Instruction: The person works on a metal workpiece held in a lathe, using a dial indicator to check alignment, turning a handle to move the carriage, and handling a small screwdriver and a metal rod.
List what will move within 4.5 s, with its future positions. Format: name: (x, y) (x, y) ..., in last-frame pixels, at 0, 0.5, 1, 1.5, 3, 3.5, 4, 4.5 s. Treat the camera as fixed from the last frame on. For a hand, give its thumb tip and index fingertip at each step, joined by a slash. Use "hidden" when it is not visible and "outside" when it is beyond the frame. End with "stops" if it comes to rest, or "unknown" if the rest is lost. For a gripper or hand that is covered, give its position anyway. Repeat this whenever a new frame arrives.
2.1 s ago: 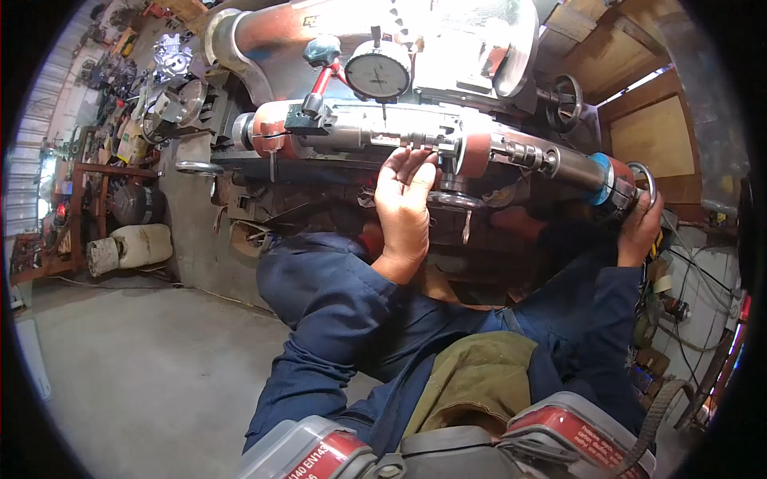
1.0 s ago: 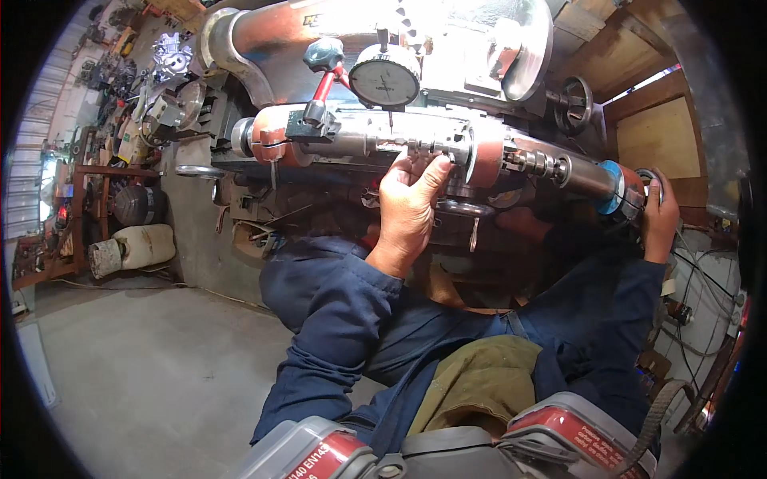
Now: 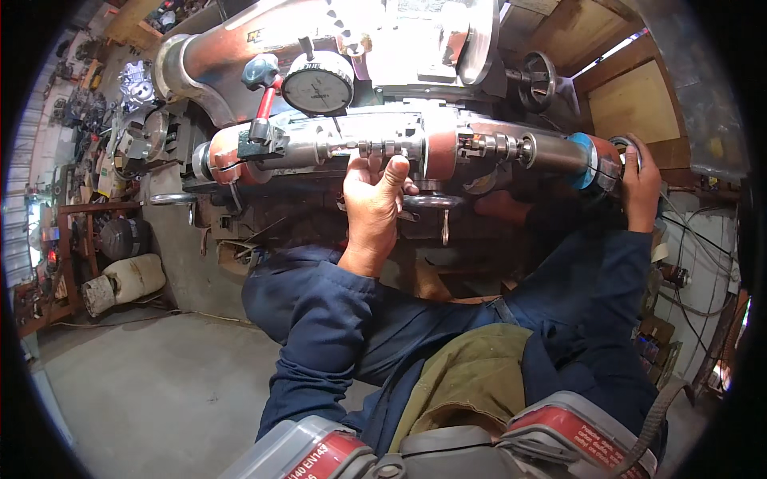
left hand: (401, 159)/(387, 149) (402, 159)/(391, 150) (408, 148)/(407, 138) (413, 148)/(412, 128) (411, 153)/(405, 125) (410, 149)/(405, 127) stops

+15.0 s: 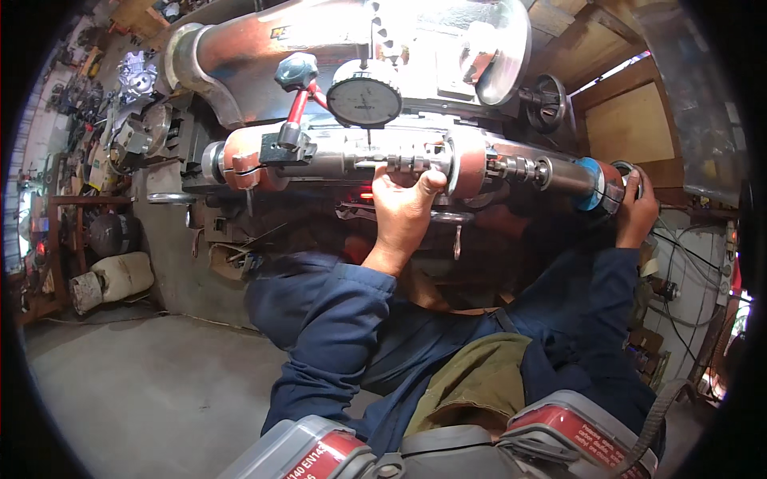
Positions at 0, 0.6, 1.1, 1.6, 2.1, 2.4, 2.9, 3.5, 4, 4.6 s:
left hand: (444, 174)/(430, 148) (446, 177)/(427, 154) (446, 178)/(429, 154) (446, 176)/(431, 152) (444, 176)/(434, 153) (443, 177)/(433, 149) (442, 178)/(429, 148) (443, 175)/(432, 152) (396, 168)/(399, 166) (364, 196)/(352, 184)
right hand: (633, 171)/(636, 167) (635, 171)/(637, 167) (636, 172)/(638, 167) (636, 171)/(637, 167) (635, 171)/(636, 166) (635, 171)/(636, 167) (635, 171)/(637, 167) (642, 182)/(637, 167) (642, 166)/(635, 170) (620, 200)/(615, 199)

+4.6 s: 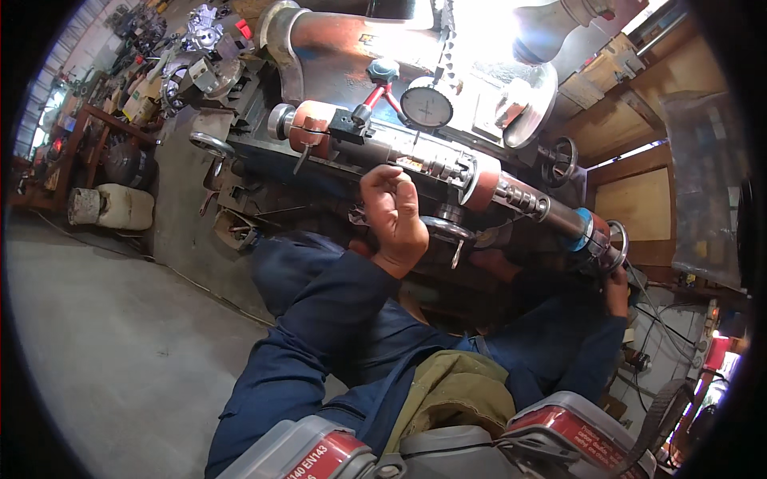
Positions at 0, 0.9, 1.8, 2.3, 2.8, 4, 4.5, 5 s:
dial indicator on red-armed magnetic stand: (425, 105) (426, 102) (459, 112) (451, 102) (438, 101) (416, 91) (433, 83) (473, 101)
left hand: (401, 182)/(394, 170) (377, 120)/(356, 94) (379, 152)/(406, 126) (374, 145)/(404, 118) (369, 141)/(391, 121) (383, 68)/(389, 59) (396, 63)/(394, 54) (432, 66)/(420, 57)
right hand: (609, 263)/(604, 262) (420, 129)/(452, 89) (451, 137)/(471, 116) (444, 133)/(471, 103) (435, 133)/(460, 102) (426, 123)/(441, 100) (440, 103)/(458, 76) (466, 114)/(475, 82)

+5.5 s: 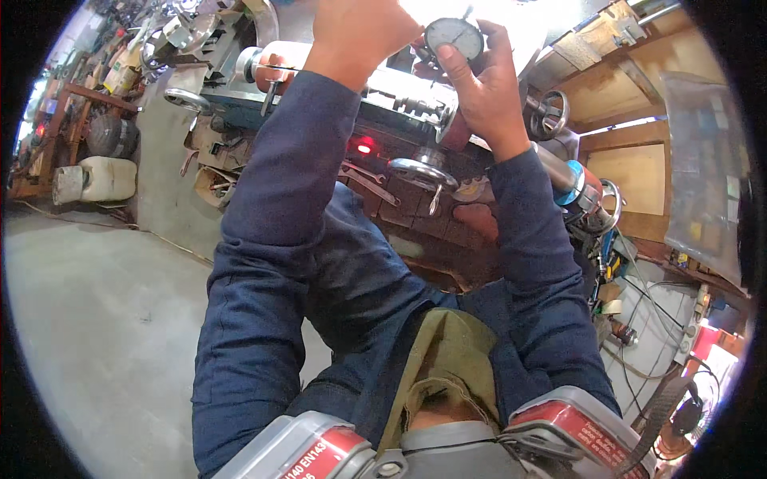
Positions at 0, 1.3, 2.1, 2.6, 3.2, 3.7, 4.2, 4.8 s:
dial indicator on red-armed magnetic stand: (453, 41) (435, 32) (415, 30) (411, 31) (416, 31) (409, 31) (417, 32) (450, 40)
left hand: (421, 6)/outside (381, 11)/(380, 2) (376, 10)/(349, 2) (389, 9)/(355, 5) (401, 7)/(388, 4) (383, 7)/(366, 1) (399, 8)/(358, 5) (328, 104)/(341, 105)
right hand: (442, 52)/(464, 23) (442, 43)/(451, 29) (420, 45)/(439, 26) (419, 47)/(438, 26) (420, 46)/(442, 26) (419, 47)/(442, 24) (423, 47)/(437, 30) (621, 206)/(626, 193)

